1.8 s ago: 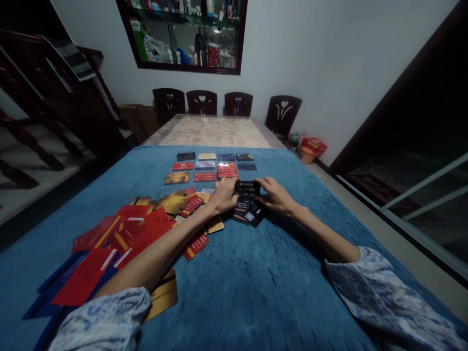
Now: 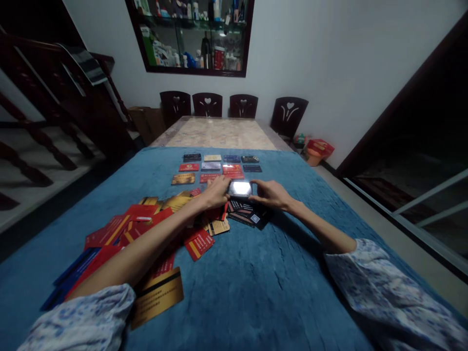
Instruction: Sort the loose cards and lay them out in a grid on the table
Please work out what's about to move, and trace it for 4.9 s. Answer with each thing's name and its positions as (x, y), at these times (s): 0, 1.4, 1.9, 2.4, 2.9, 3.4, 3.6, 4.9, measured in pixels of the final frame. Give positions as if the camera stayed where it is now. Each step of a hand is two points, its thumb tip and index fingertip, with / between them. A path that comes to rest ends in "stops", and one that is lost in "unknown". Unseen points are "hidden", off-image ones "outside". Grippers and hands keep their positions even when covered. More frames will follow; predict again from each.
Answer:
black card with white text: (241, 188) (214, 183) (206, 176) (198, 170) (192, 164) (190, 158) stops
left hand: (226, 196)/(232, 188) (203, 191)/(208, 182) (197, 186)/(200, 177) (190, 180)/(194, 172) (185, 174)/(189, 167) (184, 168)/(188, 162) (184, 166)/(188, 160) (186, 164)/(188, 162)
right hand: (250, 198)/(248, 185) (224, 191)/(222, 180) (217, 186)/(217, 174) (208, 179)/(209, 170) (204, 172)/(205, 165) (202, 165)/(202, 159) (201, 163)/(202, 157) (202, 161)/(199, 160)

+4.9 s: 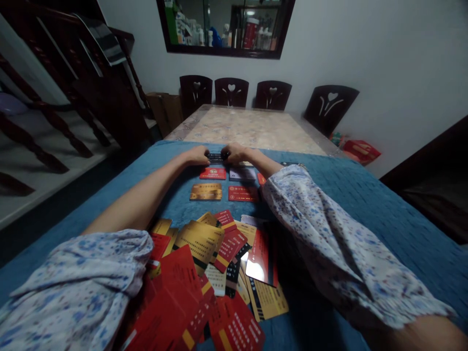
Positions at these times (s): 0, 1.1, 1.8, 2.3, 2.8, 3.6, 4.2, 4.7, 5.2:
black card with white text: (215, 155) (216, 155) (223, 163) stops
black card with white text: hidden hidden hidden (282, 233) (282, 233) (287, 233) (282, 226) (283, 218) (283, 210)
left hand: (207, 165)/(210, 162) (208, 165)/(210, 152) (214, 167)/(216, 170) (228, 187)/(232, 190) (251, 217)/(261, 218) (257, 227)/(279, 222) (257, 227)/(276, 220) (266, 221)/(280, 216) (269, 211)/(280, 211)
right hand: (227, 162)/(223, 159) (228, 160)/(220, 151) (238, 162)/(239, 162) (262, 186)/(263, 188) (283, 212)/(283, 215) (286, 249)/(279, 230) (290, 238)/(283, 226) (302, 222)/(292, 223) (299, 213)/(288, 210)

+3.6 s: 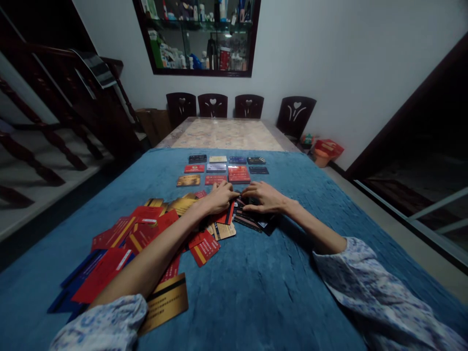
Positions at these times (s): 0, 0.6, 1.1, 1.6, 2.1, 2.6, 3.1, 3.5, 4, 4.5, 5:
black card with white text: (246, 203) (244, 200) (244, 195) (243, 188) (241, 188) (240, 187) (240, 188) (240, 187) stops
left hand: (225, 201)/(242, 198) (225, 201)/(240, 197) (231, 196)/(242, 193) (231, 188)/(240, 188) (227, 190)/(238, 184) (226, 192)/(236, 186) (226, 193)/(235, 184) (226, 194)/(235, 182) (227, 194)/(233, 180) (225, 195)/(232, 182) (224, 195)/(229, 185)
right hand: (242, 210)/(240, 202) (247, 205)/(245, 200) (254, 193)/(249, 196) (250, 188)/(246, 188) (250, 192)/(241, 185) (251, 193)/(242, 182) (251, 196)/(241, 182) (249, 196)/(241, 180) (248, 196)/(242, 179) (247, 196)/(240, 180) (245, 197)/(238, 183)

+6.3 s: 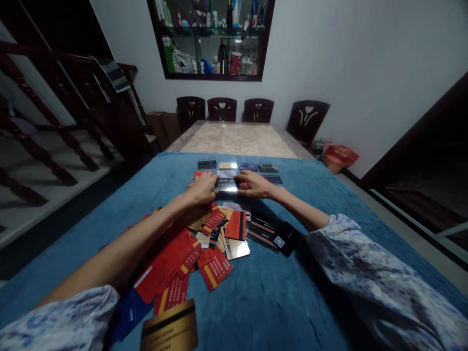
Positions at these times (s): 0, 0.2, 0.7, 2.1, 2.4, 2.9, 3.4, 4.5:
black card with white text: (227, 185) (224, 181) (217, 175) (207, 163) stops
left hand: (214, 191)/(219, 184) (212, 188)/(217, 181) (207, 183)/(211, 176) (201, 169)/(204, 165) (200, 170)/(203, 167) (200, 170)/(202, 169) (200, 171)/(204, 168) (201, 173)/(206, 161)
right hand: (236, 193)/(233, 183) (234, 189)/(231, 180) (228, 182)/(226, 176) (217, 168)/(216, 163) (217, 168)/(216, 164) (215, 169)/(210, 164) (216, 169)/(209, 164) (219, 163)/(214, 162)

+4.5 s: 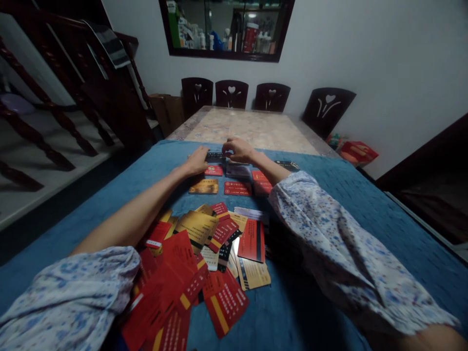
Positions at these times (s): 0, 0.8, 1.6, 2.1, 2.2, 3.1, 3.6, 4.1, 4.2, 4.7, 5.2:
red card with black stripe: (252, 241) (252, 241) (252, 241) (252, 241) (252, 241) (260, 231) (266, 230) (267, 228) (267, 226) (264, 218) (259, 217)
left hand: (206, 166)/(213, 153) (216, 182)/(224, 175) (238, 216)/(243, 213) (243, 234)/(249, 235) (243, 234)/(249, 236) (263, 244)/(250, 238) (256, 241)/(254, 243) (253, 235)/(258, 236) (253, 233)/(261, 233) (245, 217)/(257, 217) (241, 214)/(255, 208)
right hand: (228, 155)/(223, 154) (245, 177)/(241, 180) (261, 215)/(254, 217) (264, 230)/(248, 231) (265, 232)/(248, 232) (268, 233)/(260, 226) (270, 232)/(261, 227) (277, 227)/(267, 230) (279, 225)/(270, 228) (278, 212)/(268, 214) (274, 210)/(264, 204)

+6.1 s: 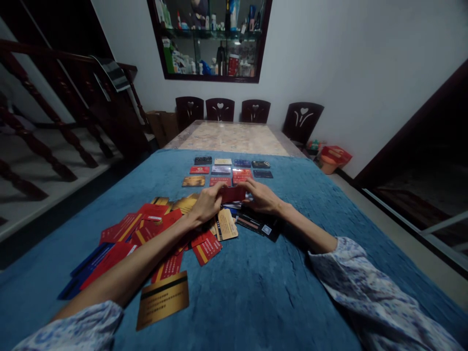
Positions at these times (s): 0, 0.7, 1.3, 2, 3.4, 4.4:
red card with black stripe: (233, 195) (236, 192) (239, 192) (243, 183) (242, 177) (244, 177)
left hand: (219, 195)/(228, 189) (225, 199)/(231, 187) (229, 199)/(233, 188) (234, 189)/(238, 182) (234, 185)/(236, 182) (235, 184)/(237, 183)
right hand: (244, 200)/(235, 187) (244, 197)/(237, 184) (247, 199)/(240, 184) (250, 191)/(246, 180) (250, 186)/(248, 181) (252, 185)/(245, 175)

